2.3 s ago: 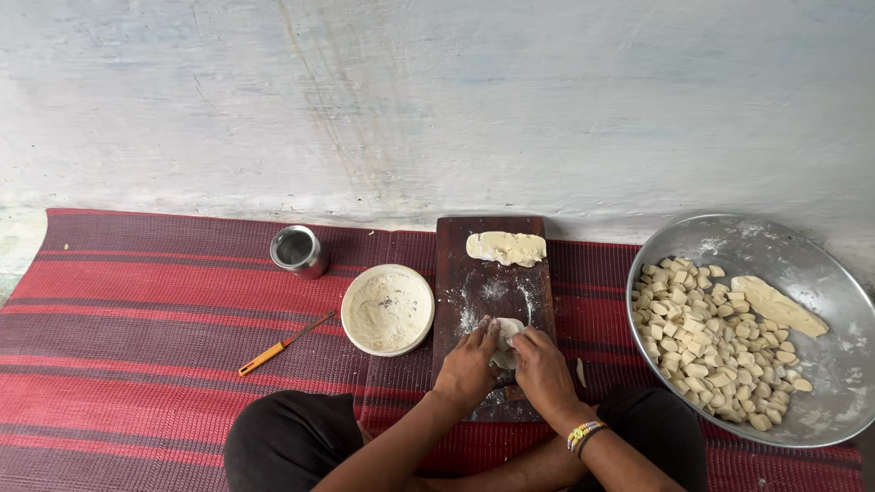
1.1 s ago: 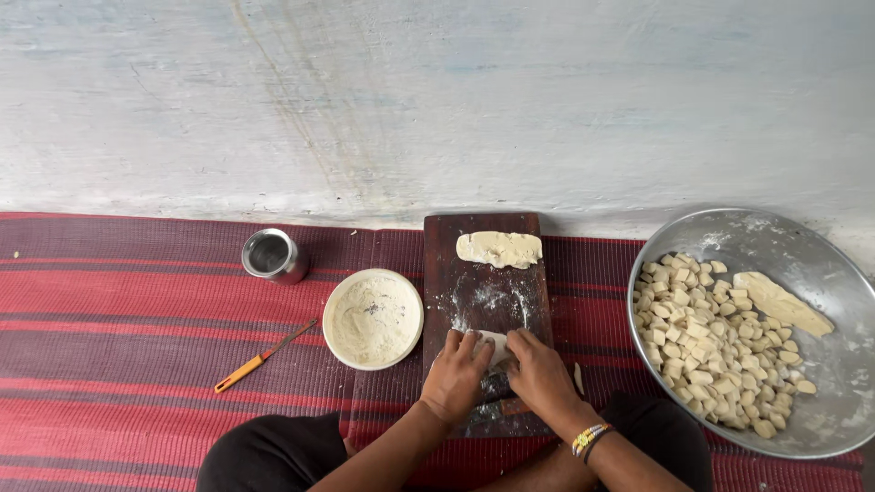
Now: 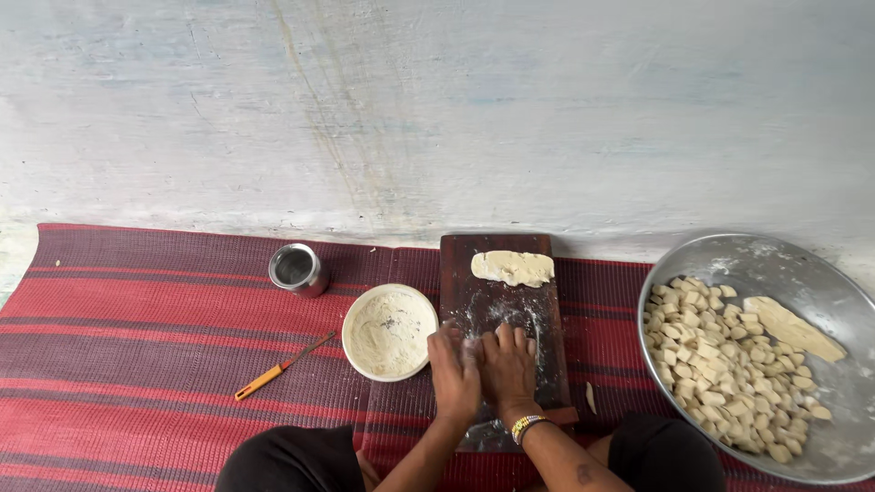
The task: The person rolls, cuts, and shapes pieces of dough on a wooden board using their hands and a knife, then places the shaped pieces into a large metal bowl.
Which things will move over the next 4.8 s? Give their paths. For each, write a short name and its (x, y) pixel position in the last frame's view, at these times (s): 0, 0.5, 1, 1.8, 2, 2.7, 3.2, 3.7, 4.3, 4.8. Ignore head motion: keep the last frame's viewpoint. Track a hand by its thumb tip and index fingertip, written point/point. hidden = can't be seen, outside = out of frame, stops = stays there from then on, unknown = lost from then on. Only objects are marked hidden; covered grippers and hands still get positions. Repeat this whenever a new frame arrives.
rolled dough piece: (481, 355) hidden hidden (489, 319) (490, 315) (491, 353) (497, 341) (489, 344) stops
left hand: (465, 343)/(452, 325) (497, 281)/(490, 274) (518, 359)/(509, 341) (505, 271)/(500, 270) (504, 269)/(499, 266) (509, 321)/(503, 314) (454, 292)/(458, 299) (429, 330)/(445, 300) (448, 330)/(434, 328) (453, 336)/(440, 334)
right hand: (474, 342)/(485, 344) (475, 296)/(481, 290) (482, 359)/(492, 350) (482, 292)/(484, 290) (484, 291)/(489, 289) (479, 332)/(487, 325) (482, 301)/(490, 314) stops

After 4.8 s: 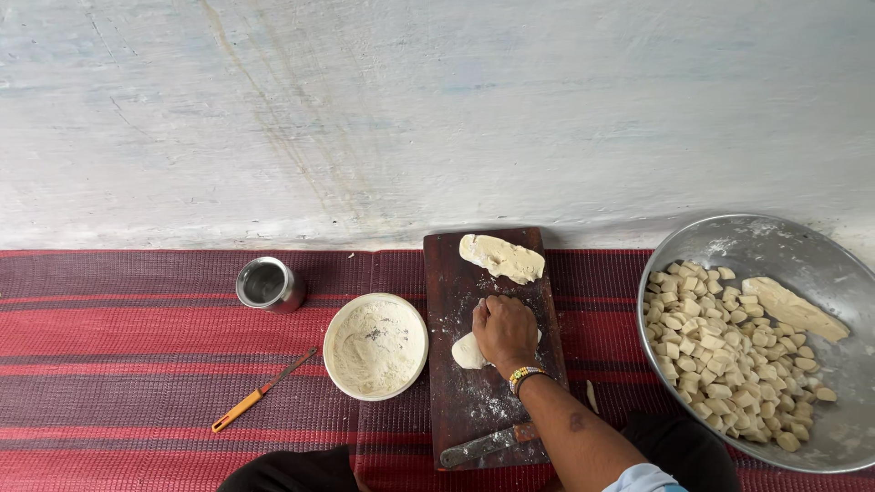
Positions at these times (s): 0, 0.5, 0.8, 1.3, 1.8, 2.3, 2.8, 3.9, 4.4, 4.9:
rolled dough piece: (489, 347) (492, 346) (493, 349) (490, 348) (493, 341) (498, 343) (490, 347) (498, 388) stops
left hand: (458, 349)/(444, 346) (456, 346)/(444, 345) (456, 342)/(445, 342) (471, 332)/(463, 334) (481, 307)/(477, 305) (471, 286)/(466, 279) (479, 343)/(470, 309) (371, 482)/(360, 470) outside/(381, 474) outside/(386, 471)
right hand: (481, 304)/(490, 317) (482, 301)/(491, 315) (482, 304)/(491, 319) (481, 304)/(490, 317) (486, 297)/(495, 302) (483, 290)/(495, 286) (486, 335)/(493, 314) (512, 401)/(506, 373) stops

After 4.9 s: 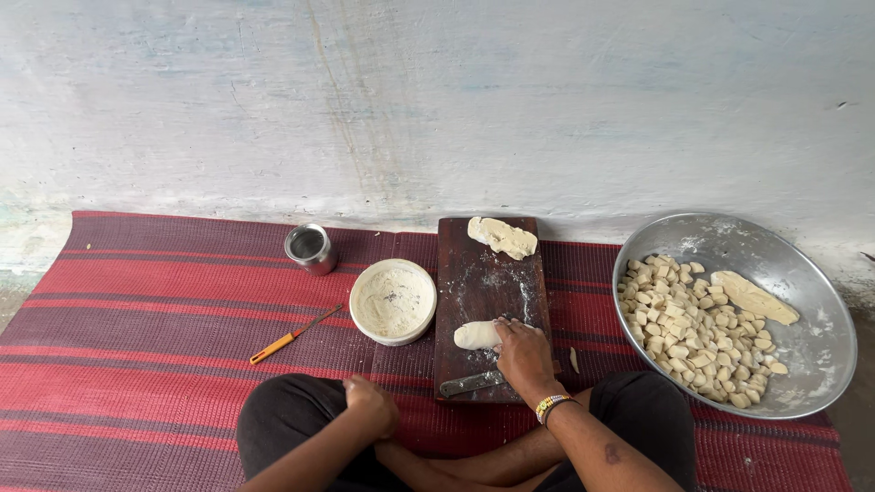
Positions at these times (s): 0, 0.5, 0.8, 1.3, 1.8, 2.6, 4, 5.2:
rolled dough piece: (489, 335) (489, 333) (491, 335) (490, 334) (488, 331) (488, 337) (494, 315) (519, 331)
left hand: (395, 425)/(385, 401) (411, 433)/(397, 411) (397, 425)/(387, 393) (394, 421)/(383, 397) (434, 340)/(421, 374) (437, 362)/(426, 350) (487, 327)/(485, 295) (533, 344)/(520, 334)
right hand: (498, 343)/(497, 321) (498, 344)/(497, 324) (500, 343)/(499, 323) (500, 343)/(499, 323) (499, 340)/(498, 322) (501, 344)/(499, 325) (497, 318)/(500, 296) (526, 265)/(535, 299)

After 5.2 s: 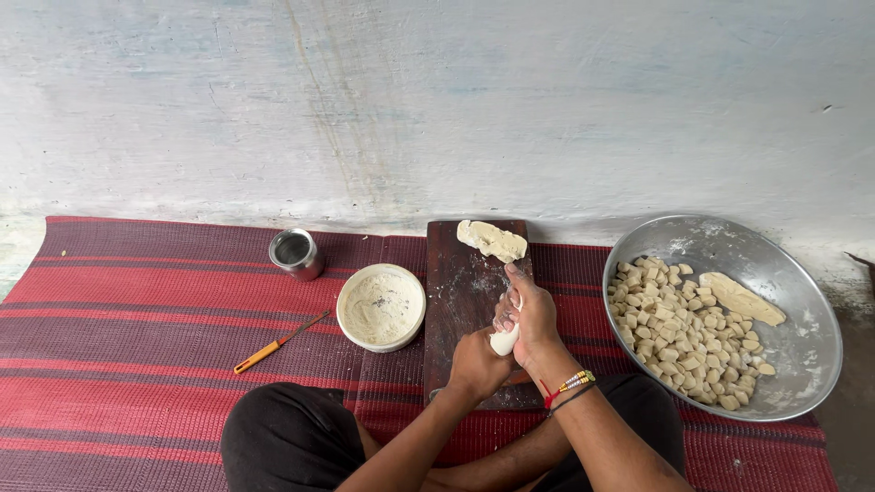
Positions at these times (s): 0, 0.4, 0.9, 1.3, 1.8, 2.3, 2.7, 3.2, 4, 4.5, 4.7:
rolled dough piece: (506, 333) (497, 313) (510, 322) (493, 328) (488, 302) (479, 312) (471, 326) (486, 310) (479, 315) (466, 313) (459, 311)
wooden-handled knife: (503, 380) (503, 380) (503, 380) (503, 380) (503, 380) (503, 380) (503, 380) (503, 380) (482, 388) (468, 303) (458, 302)
left hand: (520, 347)/(507, 336) (512, 349)/(505, 348) (512, 351)/(499, 349) (489, 339)/(479, 304) (479, 272)/(481, 264) (506, 269)/(500, 274) (519, 289)/(522, 279) (479, 275)/(465, 252) (444, 332)/(445, 311) (466, 335)/(468, 317) (467, 334)/(468, 323)
right hand: (513, 267)/(522, 302) (508, 270)/(507, 268) (518, 265)/(519, 285) (511, 309)/(513, 302) (443, 293)/(442, 266) (462, 293)/(461, 270) (488, 293)/(491, 275) (496, 283)/(504, 288) (499, 402)/(496, 376) (482, 318)/(479, 305) (473, 314)/(469, 303)

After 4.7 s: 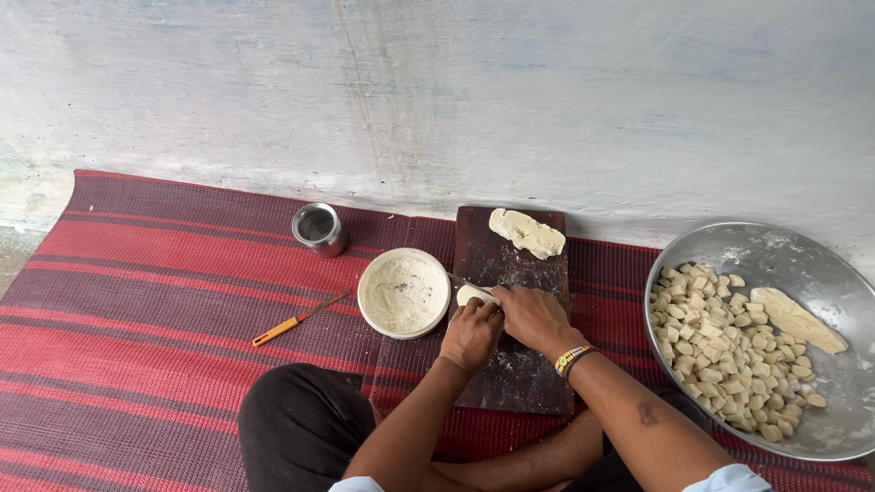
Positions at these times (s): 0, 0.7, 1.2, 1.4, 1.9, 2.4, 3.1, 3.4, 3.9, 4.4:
rolled dough piece: (489, 302) (513, 311) (509, 312) (498, 309) (503, 312) (506, 315) (487, 310) (508, 319) (494, 315) (494, 317)
wooden-handled knife: (491, 294) (551, 339) (537, 328) (512, 312) (519, 320) (594, 360) (500, 309) (547, 349) (576, 312) (555, 349)
left hand: (496, 327)/(497, 315) (500, 322)/(492, 320) (485, 343)/(491, 320) stops
right hand: (505, 307)/(501, 295) (587, 366)/(586, 360) (550, 347)/(549, 333) (514, 320)/(513, 309) (531, 333)/(531, 327) (620, 380)/(614, 367) (506, 322)/(505, 307) (562, 365)/(562, 356) (581, 333)/(589, 327) (562, 370)/(565, 361)

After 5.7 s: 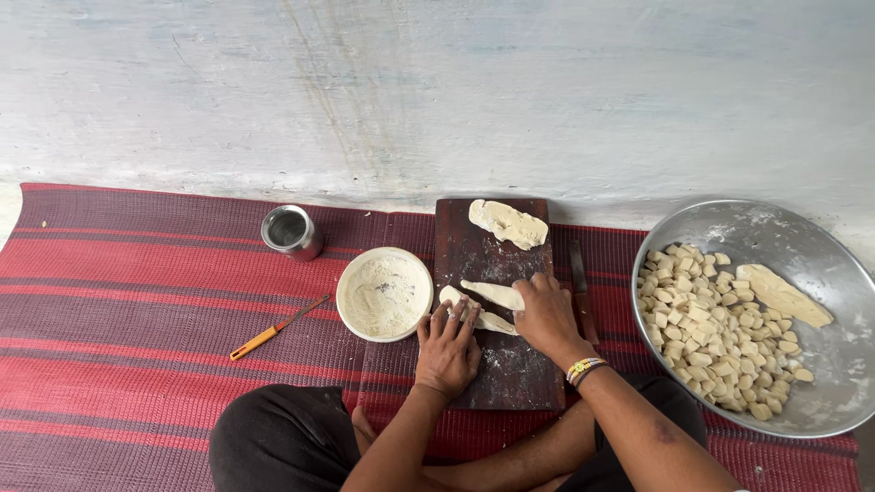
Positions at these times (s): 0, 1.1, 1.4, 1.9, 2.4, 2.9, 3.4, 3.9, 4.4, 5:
rolled dough piece: (479, 314) (507, 289) (561, 313) (680, 301) (718, 250) stops
tapered dough strip: (500, 294) (690, 261) stops
flat oblong dough slab: (785, 295) (785, 295) (785, 295) (785, 295) (766, 273) (798, 270) (654, 263) (485, 317) (486, 316) (474, 309)
left hand: (470, 345)/(474, 303) (509, 280)/(513, 288) (580, 362)/(571, 353) (652, 355)/(636, 315) (515, 342)/(508, 308) (536, 335)/(530, 296) (516, 340)/(503, 317) (500, 354)/(477, 314) (496, 358)/(490, 327) (481, 344)/(468, 314)
right hand: (519, 315)/(519, 286) (588, 302)/(591, 286) (567, 285)/(546, 273) (771, 241)/(724, 256) (763, 293)/(800, 282) (796, 276)/(814, 276) (657, 278)/(659, 265) (517, 367)/(514, 327) (678, 318)/(681, 298) (489, 342)/(479, 300)

